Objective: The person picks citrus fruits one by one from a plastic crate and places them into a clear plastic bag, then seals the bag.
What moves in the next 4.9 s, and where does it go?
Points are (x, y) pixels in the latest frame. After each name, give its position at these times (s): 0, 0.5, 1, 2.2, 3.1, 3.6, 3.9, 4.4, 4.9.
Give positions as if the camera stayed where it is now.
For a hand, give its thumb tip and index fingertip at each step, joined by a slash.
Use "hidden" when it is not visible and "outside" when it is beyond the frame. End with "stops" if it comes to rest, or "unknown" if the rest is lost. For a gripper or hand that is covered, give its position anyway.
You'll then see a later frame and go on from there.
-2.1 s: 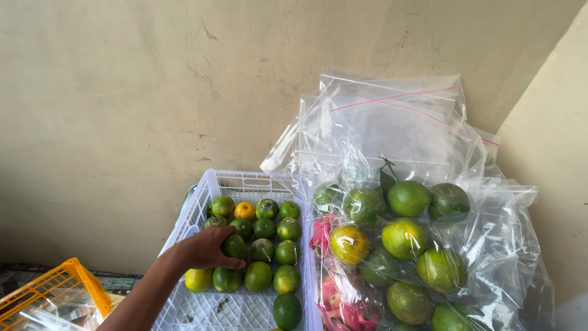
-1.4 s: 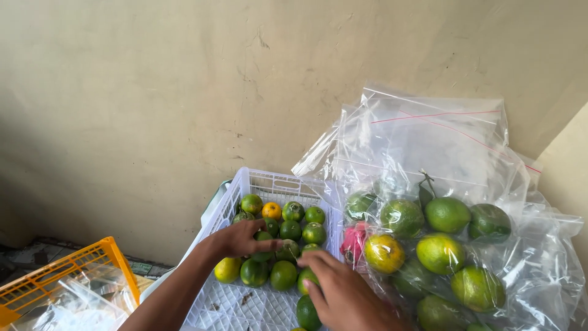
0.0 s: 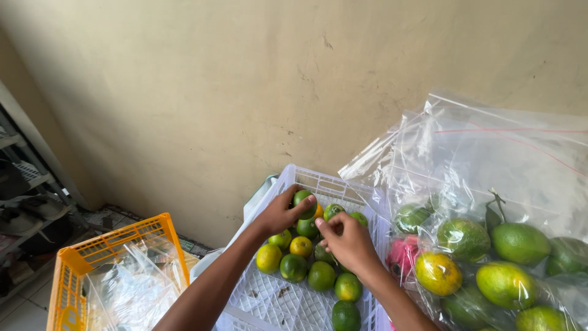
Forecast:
green citrus fruit: (304, 203) (332, 224) (327, 228) (331, 227) (334, 230) (359, 224) (351, 226) (345, 229) (339, 228)
clear zip bag: (133, 287) (133, 287) (138, 298) (111, 288) (227, 203) (308, 222) (309, 227) (309, 230) (306, 231)
left hand: (314, 199)/(306, 199) (268, 203)/(277, 191) outside (66, 241)/(63, 241) (289, 199)/(284, 184) (344, 214)/(344, 222) (336, 207)/(329, 225) (333, 221)/(333, 229) (326, 228)/(332, 229)
right hand: (312, 228)/(320, 232) (331, 208)/(331, 214) (328, 211)/(328, 215) (331, 211)/(330, 214) (322, 216)/(327, 214) (359, 208)/(363, 213) (344, 211)/(349, 212) (333, 207)/(341, 211) (324, 212)/(332, 211)

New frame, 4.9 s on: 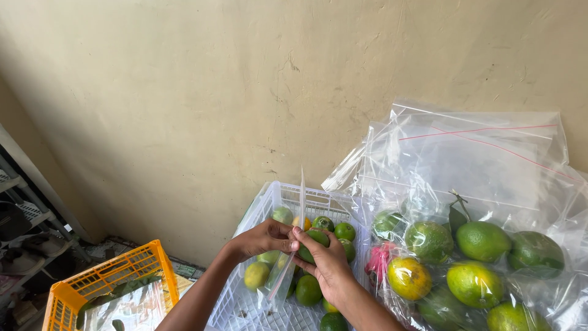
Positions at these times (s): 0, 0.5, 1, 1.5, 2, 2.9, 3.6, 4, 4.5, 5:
green citrus fruit: (313, 245) (311, 245) (310, 246) (315, 245) (314, 245) (311, 249) (296, 267) outside (292, 329) (291, 328)
clear zip bag: (276, 251) (275, 252) (275, 254) (279, 258) (273, 262) (281, 263) (264, 252) (261, 250) (263, 251) (267, 253)
left hand: (299, 246)/(308, 247) (296, 243)/(303, 250) (294, 230)/(295, 250) (295, 238)/(295, 245) (299, 256)/(301, 257) (295, 254)/(294, 257) (268, 217)/(258, 224) (263, 212)/(252, 220) (269, 218)/(260, 226) (274, 221)/(269, 232)
right hand: (296, 231)/(307, 228) (295, 231)/(303, 230) (293, 237)/(305, 231) (299, 233)/(312, 233) (292, 239)/(313, 234) (300, 245)/(310, 235) (297, 281)/(287, 256) outside/(271, 322) outside/(289, 323) outside/(291, 322)

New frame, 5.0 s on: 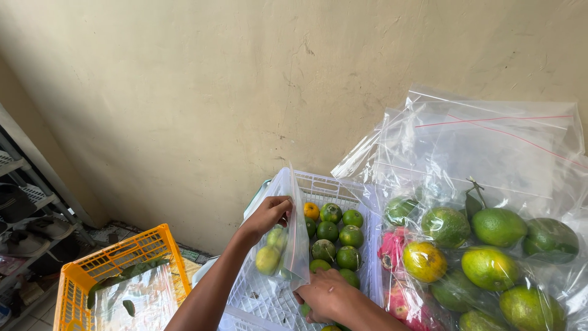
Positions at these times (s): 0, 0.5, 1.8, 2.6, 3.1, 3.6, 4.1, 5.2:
clear zip bag: (283, 237) (298, 237) (301, 248) stops
spare clear plastic bags: (136, 299) (136, 299) (136, 299) (131, 308) (143, 310) (145, 307) (141, 309) (156, 313)
left hand: (290, 207)/(286, 217) (297, 218)/(294, 225) (171, 230)/(176, 235) (143, 327)/outside outside/(125, 315) (188, 327)/outside (161, 328)/outside (156, 281)/(157, 279)
right hand: (310, 324)/(306, 304) (357, 225)/(350, 217) (328, 239)/(332, 232) (327, 240)/(331, 241) stops

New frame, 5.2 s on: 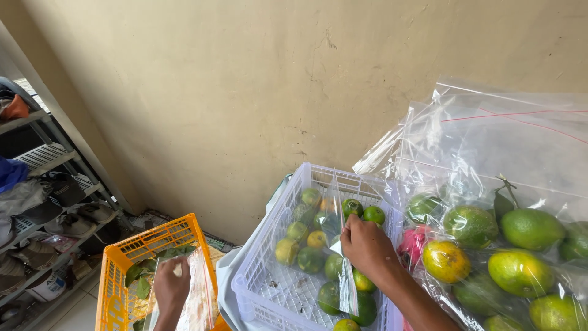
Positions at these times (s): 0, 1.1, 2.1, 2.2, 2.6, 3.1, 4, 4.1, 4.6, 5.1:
clear zip bag: (320, 245) (321, 248) (325, 239) (324, 238) (323, 231) (321, 232) (320, 241) (321, 241) (320, 247) (322, 249)
spare clear plastic bags: (187, 294) (188, 269) stops
left hand: (187, 265)/(188, 264) (341, 228)/(339, 240) (342, 222)/(335, 238) (341, 223)/(332, 238) (335, 214)/(334, 233) (334, 212)/(341, 233) (336, 212)/(327, 232) (338, 215)/(326, 233) (334, 229)/(324, 234) (338, 235)/(333, 231)
right hand: (346, 232)/(350, 238) (339, 234)/(345, 241) (333, 226)/(341, 240) (332, 226)/(340, 243) (333, 221)/(334, 236) (334, 217)/(341, 232) (335, 221)/(339, 239) (334, 223)/(339, 240) (343, 235)/(342, 232) (337, 236)/(340, 238)

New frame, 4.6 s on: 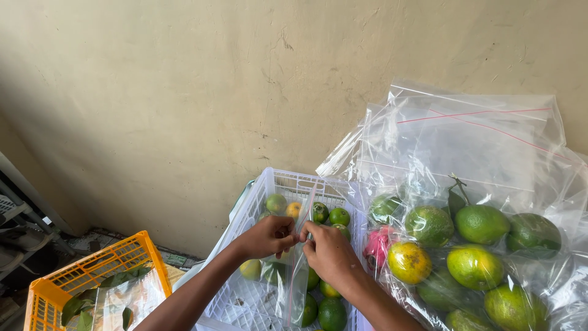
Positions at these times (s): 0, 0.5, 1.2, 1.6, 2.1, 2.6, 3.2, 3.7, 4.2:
clear zip bag: (285, 257) (287, 260) (286, 260) (285, 261) (286, 258) (286, 241) (287, 238) (286, 235) (284, 233)
left hand: (298, 237)/(289, 244) (303, 244)/(298, 240) (296, 251)/(301, 234) (294, 251)/(301, 236) (294, 249)/(297, 249) (282, 225)/(277, 237) (269, 218)/(271, 223) (260, 211)/(264, 212) (252, 209)/(256, 208)
right hand: (308, 242)/(307, 240) (302, 244)/(305, 246) (308, 248)/(301, 245) (307, 259)/(303, 248) (305, 254)/(308, 254) (314, 252)/(316, 255) (326, 259)/(326, 262) (314, 256)/(328, 268) (300, 239)/(330, 271)

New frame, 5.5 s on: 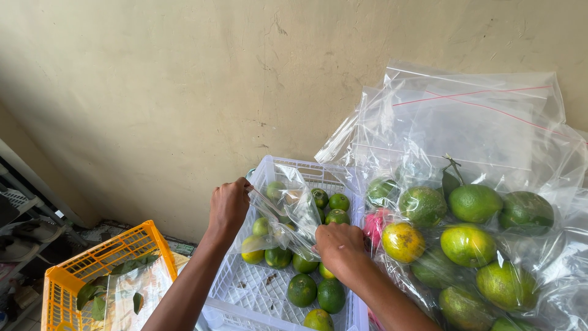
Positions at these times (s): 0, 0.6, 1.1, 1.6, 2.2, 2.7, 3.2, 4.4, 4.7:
clear zip bag: (282, 217) (282, 215) (281, 215) (278, 214) (285, 217) (283, 209) (286, 212) (312, 169) (311, 195)
left hand: (240, 191)/(247, 189) (239, 190)/(245, 187) (239, 189)/(244, 189) (232, 185)/(229, 198) (260, 191)/(253, 187) (257, 179)/(242, 197) (271, 196)/(266, 185) (316, 190)/(320, 185) (308, 183)/(312, 188)
right hand: (316, 251)/(326, 253) (320, 263)/(328, 255) (334, 261)/(328, 258) (335, 257)/(326, 256) (334, 234)/(320, 206) (315, 218)/(328, 200) (320, 209)/(321, 204) (327, 179)/(316, 178) (335, 183)/(326, 191)

